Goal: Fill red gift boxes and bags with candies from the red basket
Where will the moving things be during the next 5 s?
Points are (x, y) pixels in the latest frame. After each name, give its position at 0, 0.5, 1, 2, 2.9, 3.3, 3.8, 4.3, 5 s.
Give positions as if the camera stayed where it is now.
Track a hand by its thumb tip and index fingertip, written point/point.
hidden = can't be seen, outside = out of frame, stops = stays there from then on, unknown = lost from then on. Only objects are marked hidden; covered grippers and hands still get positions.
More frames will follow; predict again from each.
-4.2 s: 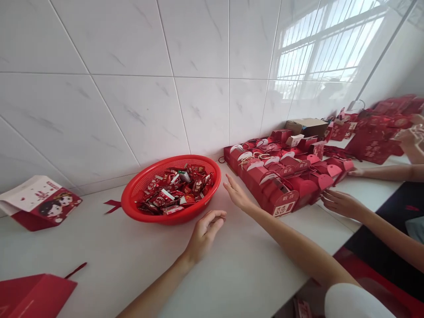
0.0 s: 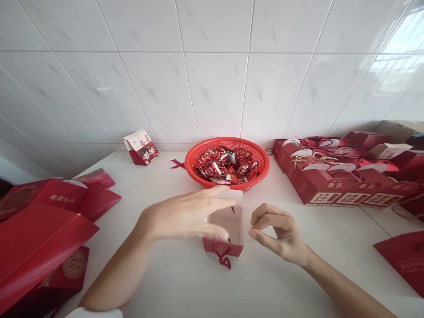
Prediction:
red gift box with cord handles: (223, 228) (224, 229) (222, 237) (215, 227) stops
pink candy packet: hidden hidden hidden (214, 169) (219, 162) (215, 151) (220, 156) (215, 158) (219, 175)
red and gold snack packet: hidden hidden hidden hidden hidden (225, 157) (236, 153) (242, 155) (243, 156)
left hand: (234, 245)/(244, 208) (229, 274)/(239, 220) unknown
right hand: (250, 232)/(255, 239) (246, 241)/(244, 226) (244, 233)/(238, 215) (231, 182)/(225, 177) (233, 152)/(231, 143) (227, 161)/(219, 149) (236, 148)/(239, 149) (241, 149)/(242, 149) (241, 148)/(244, 154)

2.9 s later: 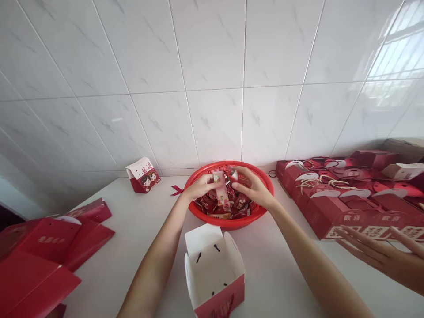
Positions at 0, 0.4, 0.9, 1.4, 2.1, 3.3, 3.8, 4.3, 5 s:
pink candy packet: (221, 189) (214, 178) (220, 184) (215, 185) (221, 202) (220, 183) (217, 177) (217, 178) (213, 174)
red and gold snack packet: hidden (226, 185) (237, 180) (244, 181) (246, 182) (246, 181) (247, 181) (244, 185) (244, 185)
yellow candy packet: hidden hidden hidden hidden hidden (223, 199) (221, 189) (221, 190) (221, 184)
left hand: (227, 183)/(226, 180) (222, 179)/(222, 182) (230, 184)/(225, 187) (220, 177)/(227, 177) (218, 212)/(226, 207) (230, 191)/(222, 193) (227, 182)/(221, 183) (228, 181)/(225, 181) (226, 175)/(223, 174)
right hand: (234, 180)/(232, 169) (228, 189)/(220, 176) (237, 176)/(241, 175) (242, 175)/(244, 174) (243, 174)/(246, 179) (241, 173)/(244, 177) (242, 172)/(244, 176) (237, 177)/(239, 178) (237, 183)/(236, 177)

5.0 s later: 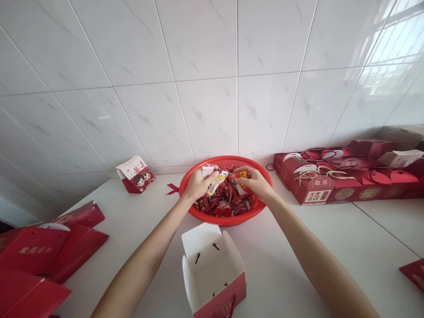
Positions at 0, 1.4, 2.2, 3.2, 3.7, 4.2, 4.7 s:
red gift box with cord handles: (214, 273) (214, 273) (214, 273) (214, 273) (231, 293) (235, 269) (233, 271)
pink candy packet: (209, 171) (219, 186) (210, 175) (193, 202) stops
red and gold snack packet: (241, 181) (244, 185) (238, 180) (232, 219) (230, 244) (234, 265) (235, 273)
yellow candy packet: (217, 183) (223, 203) (224, 186) (209, 255) (201, 305) hidden hidden
dark red candy packet: hidden hidden hidden (205, 231) (219, 298) hidden hidden
left hand: (222, 172)/(219, 171) (229, 200)/(227, 195) (231, 183)/(225, 181) (201, 236)/(191, 227) (220, 232)/(214, 241) (213, 265)/(217, 242) (210, 268)/(225, 234)
right hand: (234, 180)/(233, 173) (238, 176)/(238, 171) (222, 188)/(223, 184) (211, 246)/(216, 231) (234, 241)/(210, 230) (235, 247)/(221, 252) (238, 277)/(241, 281)

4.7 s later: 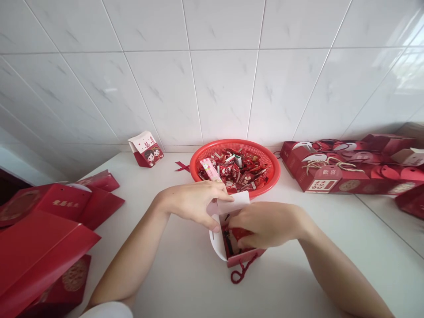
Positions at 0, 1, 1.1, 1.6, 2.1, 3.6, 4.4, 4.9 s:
red gift box with cord handles: (237, 237) (240, 242) (240, 243) (240, 245) (232, 243) (223, 238) (233, 239) (239, 238)
left hand: (218, 231)/(232, 207) (237, 253)/(233, 238) (238, 248)/(230, 231) unknown
right hand: (243, 241)/(244, 244) (254, 224)/(257, 221) (256, 224)/(256, 219) (260, 245)/(257, 241) (258, 233)/(262, 230) (247, 231)/(244, 222) (247, 215)/(248, 211) (245, 226)/(241, 223)

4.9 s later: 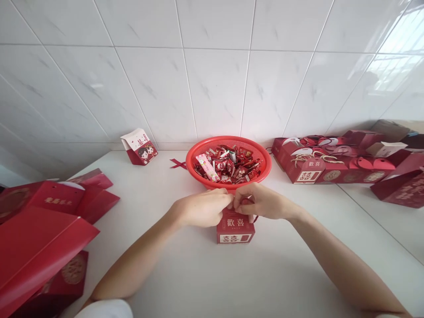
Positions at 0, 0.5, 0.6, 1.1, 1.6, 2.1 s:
red gift box with cord handles: (235, 224) (242, 227) (243, 226) (245, 227) (248, 224) (260, 215)
left hand: (220, 215)/(227, 217) (221, 228)/(232, 219) (225, 223)/(234, 217) (235, 213)/(240, 200) (224, 220)/(228, 211) (242, 200)/(243, 192)
right hand: (240, 213)/(237, 211) (244, 212)/(243, 214) (246, 213)/(247, 216) (249, 212)/(249, 217) (248, 209)/(256, 215) (256, 197)/(261, 204)

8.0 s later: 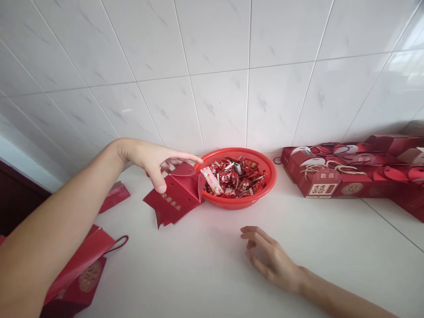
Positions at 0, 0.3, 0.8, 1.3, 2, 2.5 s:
red gift box with rounded flaps: (179, 192) (252, 240) (247, 234) (245, 239) (234, 249) (243, 247)
left hand: (168, 192)/(202, 162) (231, 250)/(273, 209) (236, 257)/(251, 212) (239, 226)/(229, 230) (217, 234)/(231, 224) (212, 231)/(213, 242)
right hand: (251, 249)/(242, 239) (280, 223)/(261, 205) (268, 222)/(259, 210) (276, 226)/(274, 227) (266, 234)/(260, 240) (270, 229)/(255, 240)

